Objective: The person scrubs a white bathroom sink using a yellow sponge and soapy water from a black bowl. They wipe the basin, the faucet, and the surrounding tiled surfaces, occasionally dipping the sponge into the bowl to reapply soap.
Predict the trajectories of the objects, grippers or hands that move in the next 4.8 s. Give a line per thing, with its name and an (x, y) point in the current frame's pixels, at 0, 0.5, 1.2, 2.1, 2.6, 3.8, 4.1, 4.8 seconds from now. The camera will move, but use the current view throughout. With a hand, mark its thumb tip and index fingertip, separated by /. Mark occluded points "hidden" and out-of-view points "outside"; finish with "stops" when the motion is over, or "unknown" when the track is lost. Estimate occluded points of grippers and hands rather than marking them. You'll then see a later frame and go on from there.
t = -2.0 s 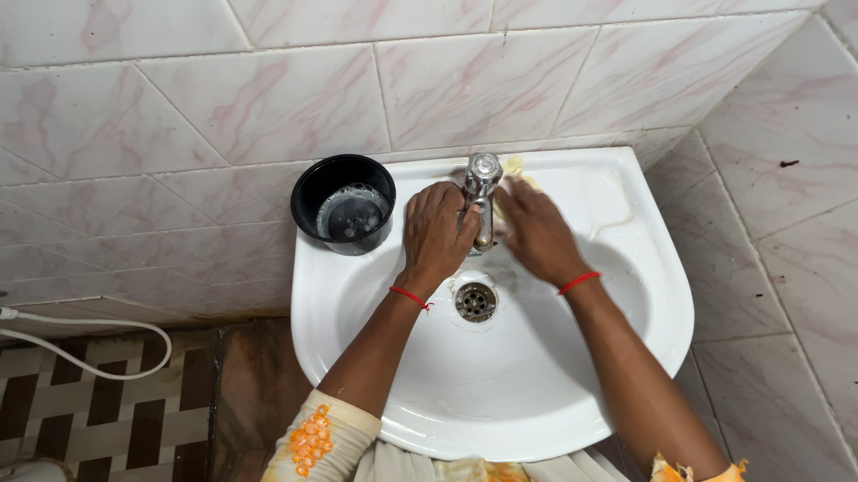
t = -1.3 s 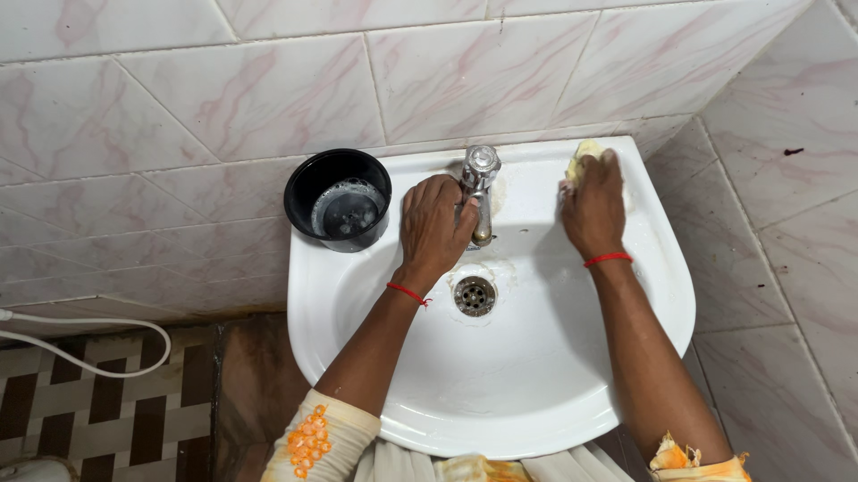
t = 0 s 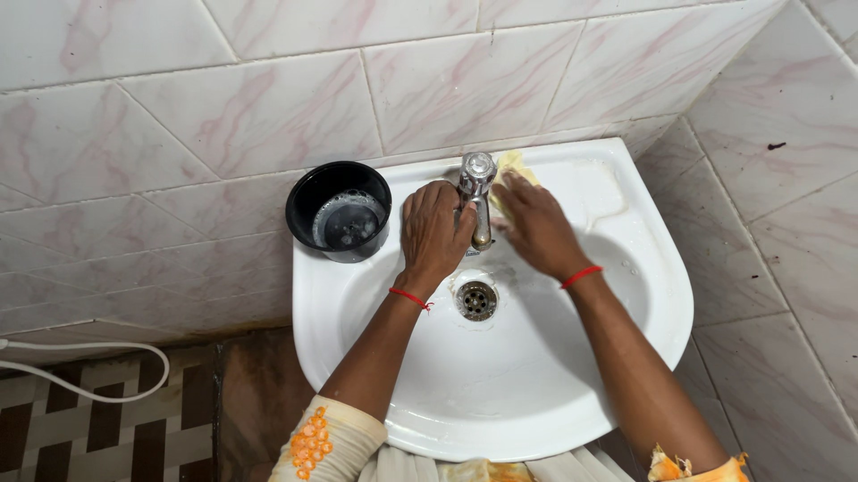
yellow sponge cloth: (513, 174) (512, 177) (566, 184) (540, 173) (564, 169) (526, 188) (593, 180) (611, 196)
left hand: (472, 207)/(458, 203) (472, 209)/(456, 206) (468, 212)/(454, 210) (472, 211)/(459, 209) (470, 209)/(455, 210) (459, 215)/(456, 211) (459, 212)/(456, 210) (454, 209)/(452, 210)
right hand: (502, 220)/(504, 184) (508, 241)/(496, 189) (610, 193)/(609, 163) (506, 212)/(527, 171) (546, 196)/(560, 164) (492, 226)/(495, 193) (548, 199)/(570, 168) (574, 228)/(594, 190)

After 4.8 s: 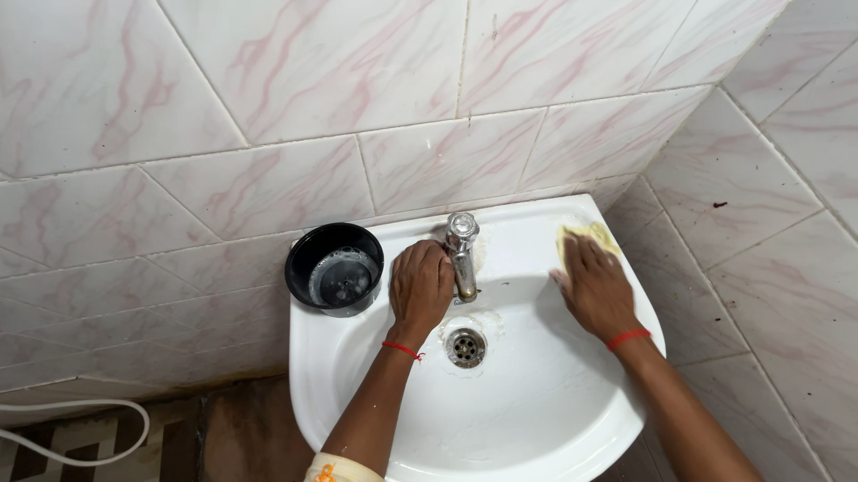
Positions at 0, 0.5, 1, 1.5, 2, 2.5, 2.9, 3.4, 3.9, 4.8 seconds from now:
yellow sponge cloth: (587, 242) (574, 238) (579, 231) (544, 255) (457, 408) (476, 396) (531, 349) (531, 348) (523, 406) (530, 222)
right hand: (556, 272)/(572, 237) (535, 266)/(561, 230) (532, 251)/(559, 221) (566, 293)/(527, 261) (474, 444)/(440, 412) (480, 435)/(459, 401) (499, 417)/(512, 363) (509, 401)/(512, 359) (522, 395)/(508, 396) (517, 247)/(527, 223)

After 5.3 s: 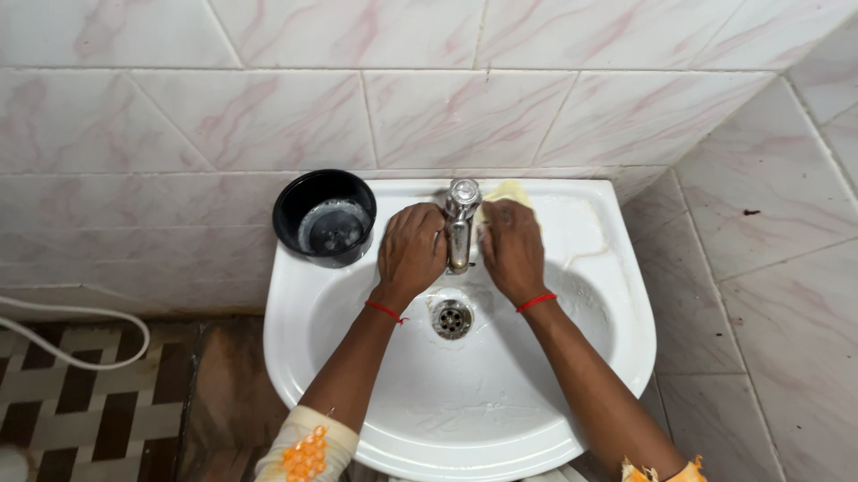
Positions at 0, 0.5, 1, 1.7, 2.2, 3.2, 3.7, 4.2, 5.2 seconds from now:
yellow sponge cloth: (508, 199) (550, 205) (564, 209) (571, 203) (570, 198) (572, 208) (484, 243) (544, 249) (508, 224)
left hand: (440, 234)/(440, 227) (441, 238)/(441, 230) (445, 227)/(448, 207) (460, 235)/(452, 178) (461, 238)/(454, 179) (455, 236)/(462, 185) (452, 237)/(460, 182) (453, 238)/(457, 184) (463, 230)/(460, 185)
right hand: (486, 230)/(489, 204) (515, 225)/(537, 203) (553, 221)/(561, 207) (512, 216)/(555, 186) (537, 219)/(554, 185) (558, 228)/(556, 205) (481, 250)/(489, 223) (551, 211)/(541, 232) (523, 245)/(515, 219)

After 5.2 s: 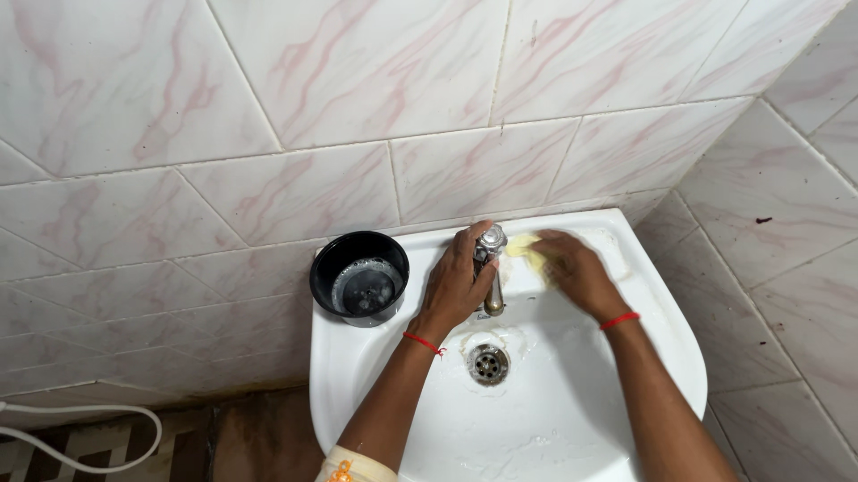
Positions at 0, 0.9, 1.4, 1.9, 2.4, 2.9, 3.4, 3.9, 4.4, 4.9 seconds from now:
yellow sponge cloth: (528, 252) (532, 261) (527, 254) (508, 235) (542, 233) (557, 229) (605, 207) (540, 223) (532, 227) (528, 243)
right hand: (547, 269)/(534, 246) (509, 283)/(504, 254) (502, 291)/(498, 256) (504, 272)/(507, 251) (512, 271)/(527, 239) (544, 254)/(551, 233) (610, 222)/(603, 210) (538, 251)/(536, 219) (514, 268)/(525, 228) (521, 257)/(532, 254)

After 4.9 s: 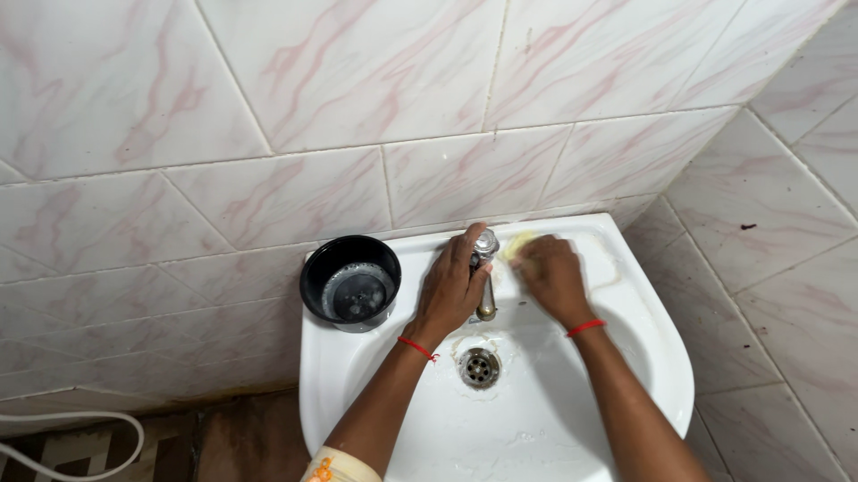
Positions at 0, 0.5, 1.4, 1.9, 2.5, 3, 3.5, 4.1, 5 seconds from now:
yellow sponge cloth: (520, 248) (552, 239) (539, 248) (505, 267) (559, 373) (558, 357) (542, 375) (560, 346) hidden
left hand: (487, 267)/(480, 221) (487, 265)/(479, 220) (483, 266)/(475, 223) (482, 267)/(474, 225) (479, 270)/(470, 225) (458, 277)/(459, 226) (458, 440)/(445, 382) (465, 455)/(418, 436) (452, 421)/(425, 384)
right hand: (512, 261)/(524, 259) (543, 248)/(562, 218) (535, 265)/(548, 238) (507, 290)/(510, 254) (572, 406)/(557, 364) (550, 405)/(558, 367) (531, 413)/(532, 378) (554, 382)/(555, 335) (414, 452)/(412, 434)

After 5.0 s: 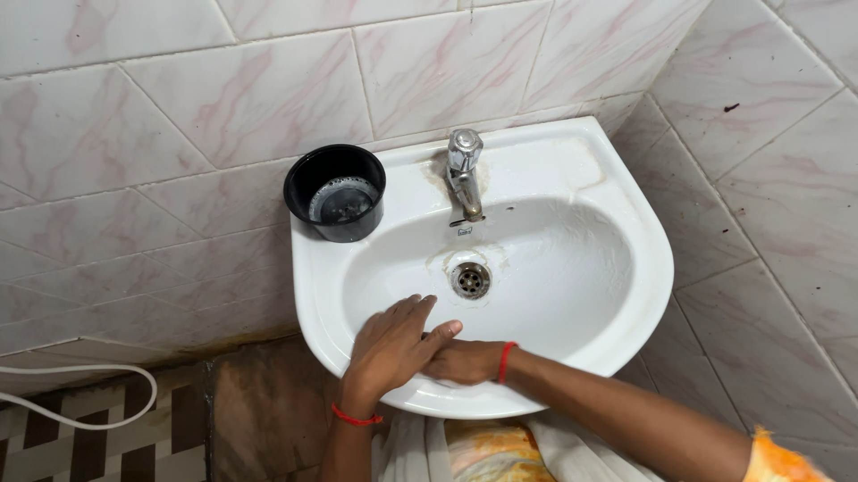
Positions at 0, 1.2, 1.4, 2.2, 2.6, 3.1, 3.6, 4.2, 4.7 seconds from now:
yellow sponge cloth: hidden (482, 330) (547, 269) (547, 260) (547, 255) (381, 349) (525, 263) (383, 328) (371, 316)
left hand: (457, 324)/(428, 301) (455, 345)/(427, 310) (457, 344)/(428, 311) (453, 331)/(434, 302) (452, 341)/(434, 307) (371, 299)/(342, 271) (364, 308)/(327, 276) (355, 306)/(326, 277) (334, 305)/(330, 277)
right hand: (422, 366)/(419, 355) (493, 349)/(481, 315) (545, 301)/(545, 257) (427, 364)/(422, 351) (550, 283)/(537, 244) (397, 371)/(374, 322) (522, 298)/(517, 256) (393, 358)/(384, 314) (365, 347)/(371, 297)

